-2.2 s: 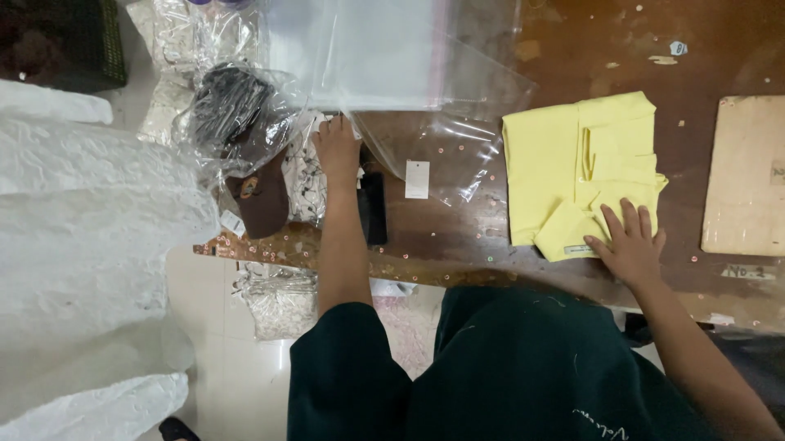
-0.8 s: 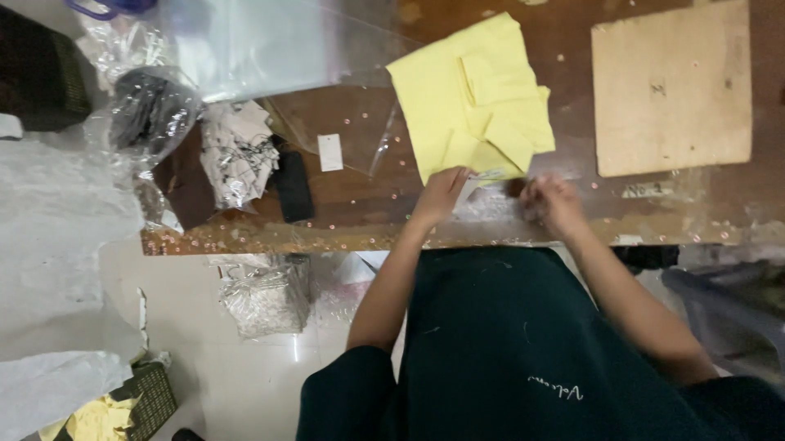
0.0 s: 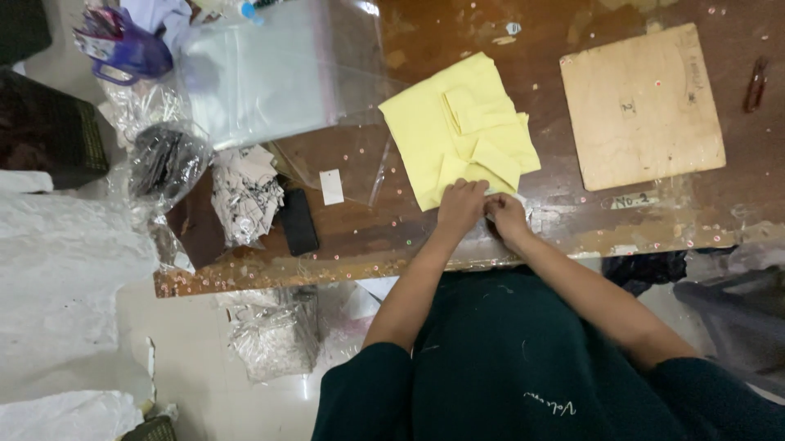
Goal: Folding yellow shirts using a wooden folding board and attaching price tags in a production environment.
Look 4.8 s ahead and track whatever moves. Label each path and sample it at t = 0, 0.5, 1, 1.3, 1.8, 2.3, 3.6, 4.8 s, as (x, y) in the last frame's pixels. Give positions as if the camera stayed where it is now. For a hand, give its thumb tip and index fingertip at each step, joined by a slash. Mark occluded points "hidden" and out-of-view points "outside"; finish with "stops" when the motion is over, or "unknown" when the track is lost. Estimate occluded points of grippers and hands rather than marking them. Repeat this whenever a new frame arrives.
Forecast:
folded yellow shirt: (461, 131) (459, 128) (462, 135) (462, 135) (462, 135) (462, 135) (455, 131) (504, 157)
price tag with black string: hidden (515, 203) hidden hidden hidden hidden hidden (509, 178)
left hand: (481, 200)/(485, 191) (484, 191)/(486, 186) (459, 172)/(453, 166) (475, 186)/(470, 167) (484, 205)/(489, 180) (484, 207)/(488, 180) (487, 202)/(494, 192) (489, 179)/(474, 167)
right hand: (486, 203)/(484, 202) (481, 200)/(479, 194) (502, 224)/(499, 222) (513, 213)/(511, 209) (506, 220)/(503, 214) (493, 202)/(489, 200) (485, 224)/(490, 223) (541, 139)/(553, 110)

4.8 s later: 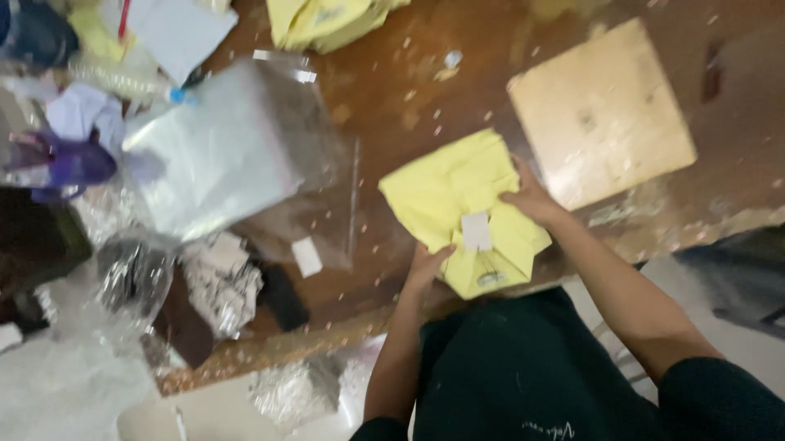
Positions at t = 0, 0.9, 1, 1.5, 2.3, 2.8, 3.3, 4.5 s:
folded yellow shirt: (466, 211) outside outside outside stops
price tag with black string: (476, 232) outside outside outside stops
left hand: (455, 244)/(439, 225) outside outside (635, 156)/(610, 121) (575, 338)/(571, 313) (504, 341)/(511, 309) (477, 289)/(469, 254) (493, 287)/(491, 237)
right hand: (498, 194)/(504, 157) outside outside (552, 173)/(552, 151) (557, 335)/(555, 315) (495, 315)/(503, 294) (470, 294)/(463, 272) (476, 266)/(470, 247)

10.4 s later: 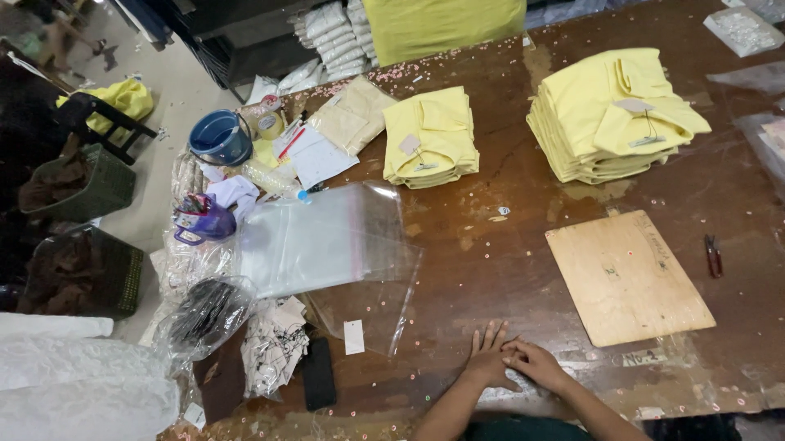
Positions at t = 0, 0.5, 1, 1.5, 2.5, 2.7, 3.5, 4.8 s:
left hand: (519, 395)/(520, 337) (519, 394)/(520, 336) (519, 395)/(519, 336) (520, 395)/(519, 337) (518, 394)/(519, 336) (518, 393)/(519, 336) (545, 382)/(538, 337) (551, 389)/(574, 358)
right hand: (505, 360)/(501, 352) (506, 361)/(500, 352) (506, 363)/(501, 353) (507, 362)/(500, 352) (506, 361)/(500, 351) (507, 360)/(499, 350) (526, 359)/(525, 342) (542, 385)/(554, 358)

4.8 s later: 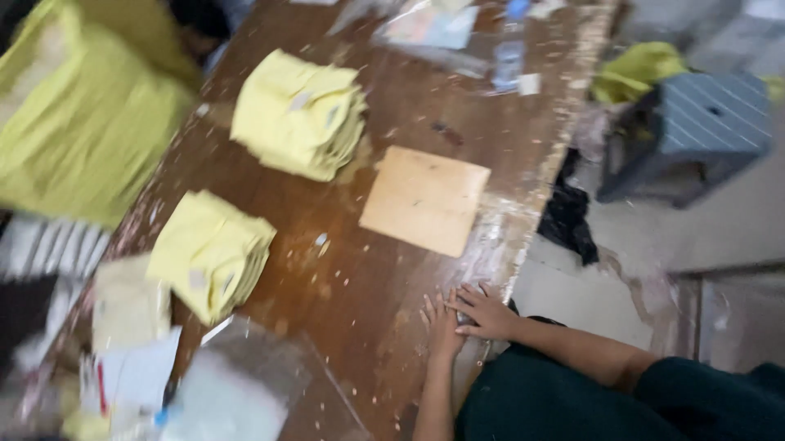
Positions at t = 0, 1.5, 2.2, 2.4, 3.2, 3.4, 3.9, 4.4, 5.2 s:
folded yellow shirt: (206, 254) (207, 258) (208, 259) (205, 260) (212, 258) (211, 261) (388, 305) (396, 312) (399, 314)
left hand: (464, 326)/(453, 290) (203, 325)/(209, 329) (196, 317)/(205, 321) (191, 325)/(200, 325) (191, 319)/(192, 325) (183, 328)/(178, 334) (388, 369)/(382, 376) (401, 340)/(379, 337) (407, 334)/(382, 322)
right hand: (457, 332)/(445, 304) (244, 241)/(253, 243) (224, 245)/(231, 241) (214, 248)/(218, 243) (235, 240)/(241, 238) (239, 240)/(238, 232) (419, 290)/(422, 289) (406, 327)/(389, 308) (404, 331)/(385, 315)

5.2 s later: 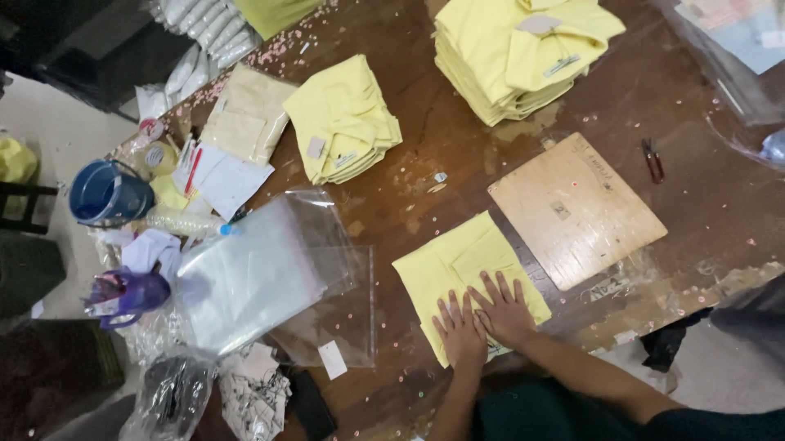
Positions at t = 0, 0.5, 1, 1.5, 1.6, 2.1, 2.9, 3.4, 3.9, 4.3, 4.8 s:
folded yellow shirt: (471, 288) (471, 288) (471, 288) (471, 288) (471, 288) (471, 288) (506, 313) (527, 327) (528, 323) (466, 289) (413, 270)
red thread snips: (653, 160) (653, 160) (655, 152) (663, 194) (635, 234) (494, 299) (528, 350) (537, 362) (525, 348) (467, 311) (448, 313)
left hand: (477, 315)/(465, 291) (483, 307)/(469, 286) (487, 308)/(470, 287) (487, 309)/(471, 287) (486, 311)/(470, 288) (469, 333)/(452, 310) (505, 360)/(505, 330) (526, 383)/(535, 354) (521, 376)/(531, 349) (459, 331)/(468, 306) (406, 305)/(410, 282)
right hand: (475, 310)/(470, 285) (482, 302)/(473, 279) (657, 168)/(669, 160) (651, 220)/(655, 209) (610, 246)/(619, 223) (491, 315)/(484, 317) (525, 365)/(518, 354) (535, 378)/(531, 371) (523, 364)/(521, 363) (473, 330)/(473, 328) (452, 334)/(454, 322)

